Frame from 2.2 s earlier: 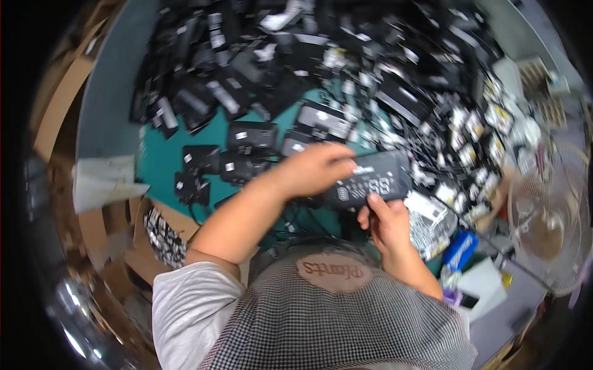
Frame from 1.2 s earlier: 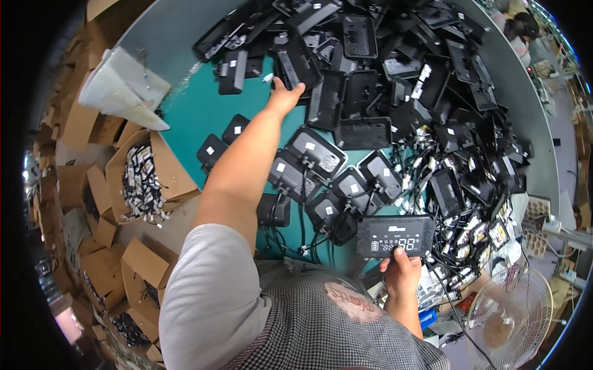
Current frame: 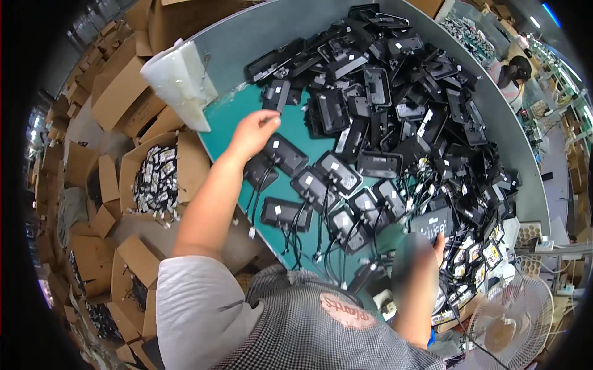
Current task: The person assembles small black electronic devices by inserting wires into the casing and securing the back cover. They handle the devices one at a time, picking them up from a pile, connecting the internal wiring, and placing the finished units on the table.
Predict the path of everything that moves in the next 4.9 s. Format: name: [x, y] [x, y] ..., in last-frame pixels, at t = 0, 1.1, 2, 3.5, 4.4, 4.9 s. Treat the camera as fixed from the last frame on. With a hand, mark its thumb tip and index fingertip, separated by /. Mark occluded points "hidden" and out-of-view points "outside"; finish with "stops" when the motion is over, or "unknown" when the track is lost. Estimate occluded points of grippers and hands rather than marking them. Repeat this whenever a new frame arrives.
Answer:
digital display module with cables: [430, 228] [404, 233] [404, 277] [388, 284] [379, 288] [371, 234]
glossy dark front cover: [275, 58] [341, 59] [380, 290] [389, 284] [382, 285] [371, 233]
left hand: [279, 121]/[278, 115] [324, 67]/[327, 61] [356, 308]/[394, 276] [357, 283]/[383, 281] [353, 306]/[374, 270] [347, 260]/[371, 215]
right hand: [441, 232]/[434, 236] [413, 239]/[415, 227] [388, 293]/[388, 275] [421, 281]/[403, 273] [410, 287]/[407, 276] [377, 263]/[366, 257]

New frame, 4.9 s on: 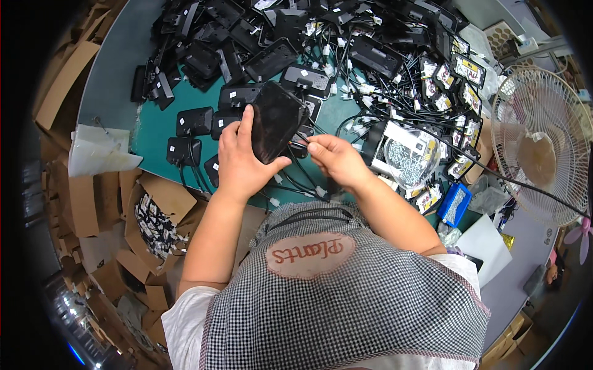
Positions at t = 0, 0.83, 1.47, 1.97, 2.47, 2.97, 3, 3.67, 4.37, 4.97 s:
digital display module with cables: [277, 122] [281, 132] [286, 129] [281, 127] [276, 116] [273, 119] [274, 119] [285, 92] [261, 111] [260, 115]
glossy dark front cover: [276, 121] [281, 132] [286, 129] [281, 127] [276, 116] [273, 119] [274, 119] [285, 92] [259, 111] [258, 115]
black plastic back cover: [270, 60] [270, 60] [270, 60] [270, 60] [270, 60] [263, 66] [263, 66] [319, 87] [286, 112] [287, 80]
black plastic casing shell: [375, 55] [363, 57] [376, 64] [386, 69] stops
black cable with white connector: hidden hidden [352, 37] [381, 20] hidden hidden hidden hidden hidden hidden
left hand: [280, 162]/[250, 106] [283, 162]/[262, 118] [284, 160]/[265, 113] [281, 159]/[261, 113] [286, 146]/[257, 107] [282, 150]/[250, 109] [282, 150]/[250, 109] [294, 130]/[254, 87] [287, 142]/[238, 105] [304, 170]/[239, 100]
right hand: [308, 146]/[298, 147] [364, 55]/[371, 37] [347, 31]/[358, 34] [402, 26]/[402, 25] [382, 39]/[386, 30] [271, 56]/[265, 44] [270, 54]/[264, 45] [304, 100]/[306, 105] [286, 125]/[279, 120] [280, 114]/[272, 100]

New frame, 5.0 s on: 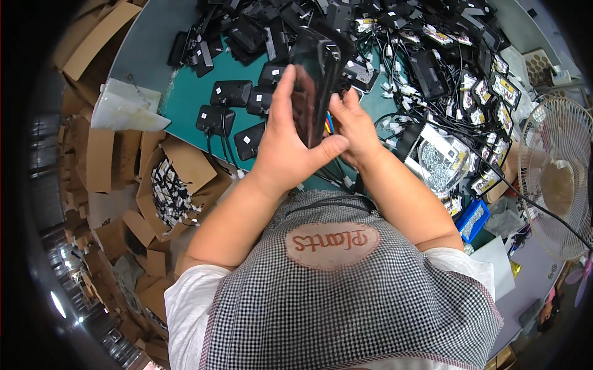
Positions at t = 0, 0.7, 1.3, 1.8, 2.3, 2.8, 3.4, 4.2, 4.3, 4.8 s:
digital display module with cables: [313, 88] [309, 90] [319, 97] [315, 96] [326, 106] [345, 115] [343, 109] [363, 110] [367, 110] [355, 103]
glossy dark front cover: [310, 87] [306, 89] [318, 96] [314, 95] [325, 106] [344, 115] [342, 109] [363, 110] [367, 110] [354, 98]
black plastic back cover: [339, 63] [341, 78] [348, 88] [347, 87] [362, 89] [371, 118] [373, 113] [379, 122] [380, 122] [357, 105]
left hand: [348, 149]/[292, 70] [321, 137]/[292, 76] [323, 144]/[295, 85] [325, 142]/[295, 86] [324, 158]/[309, 87] [352, 184]/[331, 98] [345, 169]/[329, 91] [354, 175]/[347, 99] [355, 160]/[344, 111] [344, 123]/[319, 105]
right hand: [328, 93]/[321, 80] [339, 112]/[328, 105] [336, 125]/[340, 120] [344, 127]/[344, 116] [347, 141]/[366, 91] [350, 161]/[357, 63] [394, 125]/[361, 54] [422, 69]/[386, 49] [427, 60]/[389, 54] [404, 55]/[390, 75]

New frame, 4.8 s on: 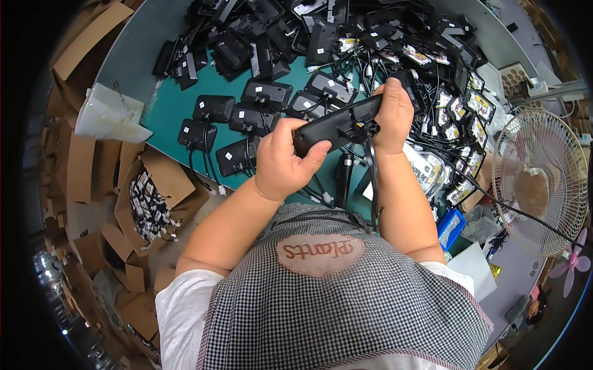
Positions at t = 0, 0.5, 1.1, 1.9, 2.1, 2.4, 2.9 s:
digital display module with cables: [339, 125] [303, 112] [205, 100] [217, 86] [218, 85] [222, 86] [222, 81]
glossy dark front cover: [338, 120] [303, 112] [205, 100] [217, 86] [218, 85] [222, 86] [222, 81]
black plastic back cover: [341, 128] [303, 112] [205, 100] [217, 86] [218, 85] [222, 86] [222, 81]
left hand: [329, 144]/[306, 127] [300, 133]/[304, 127] [207, 96]/[213, 105] [208, 98]/[202, 102] [211, 85]/[205, 80] [221, 89]/[216, 85] [211, 105]/[207, 96]
right hand: [387, 81]/[372, 98] [310, 126]/[316, 103] [324, 117]/[322, 115] [338, 121]/[337, 119] [339, 121]/[338, 119] [340, 121]/[339, 118] [380, 152]/[376, 143]

